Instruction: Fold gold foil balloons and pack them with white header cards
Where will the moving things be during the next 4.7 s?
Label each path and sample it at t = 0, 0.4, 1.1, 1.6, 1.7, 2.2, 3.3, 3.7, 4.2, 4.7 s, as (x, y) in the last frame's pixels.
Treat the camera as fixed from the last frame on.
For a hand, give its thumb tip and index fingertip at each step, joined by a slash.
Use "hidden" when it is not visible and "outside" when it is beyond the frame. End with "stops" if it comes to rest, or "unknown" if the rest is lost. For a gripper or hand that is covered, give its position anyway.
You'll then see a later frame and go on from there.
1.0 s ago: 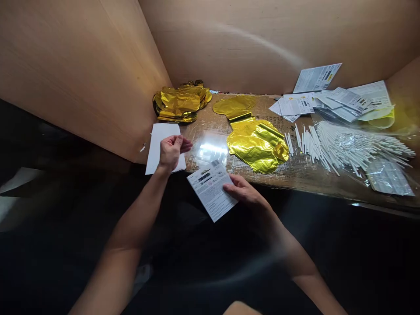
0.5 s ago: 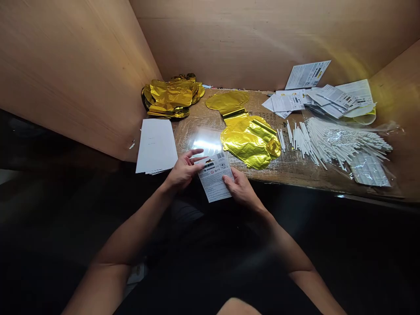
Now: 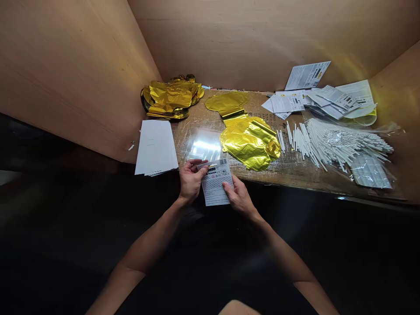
printed white header card: (217, 183) (216, 184) (239, 170) (242, 161) (242, 156) (238, 151) (239, 166) (307, 84) (321, 82) (321, 82)
clear plastic bag: (205, 149) (206, 150) (236, 167) (240, 162) (241, 157) (238, 152) (239, 166) (307, 84) (321, 82) (321, 82)
gold foil balloon: (246, 136) (246, 136) (246, 136) (246, 136) (246, 136) (246, 136) (246, 136) (246, 136) (250, 133) (255, 129)
left hand: (209, 165)/(201, 161) (211, 167)/(210, 161) (234, 182)/(232, 166) (239, 178)/(240, 173) (240, 172)/(240, 169) (238, 166)/(237, 164) (233, 175)/(239, 175) (233, 154)/(235, 155) (243, 160)/(246, 154) (255, 106)/(251, 104)
right hand: (222, 182)/(220, 183) (222, 181)/(219, 179) (241, 181)/(241, 185) (243, 181)/(243, 188) (242, 177)/(240, 182) (238, 175)/(232, 174) (244, 176)/(248, 176) (290, 116)/(292, 118) (265, 129)/(267, 129) (264, 104)/(266, 112)

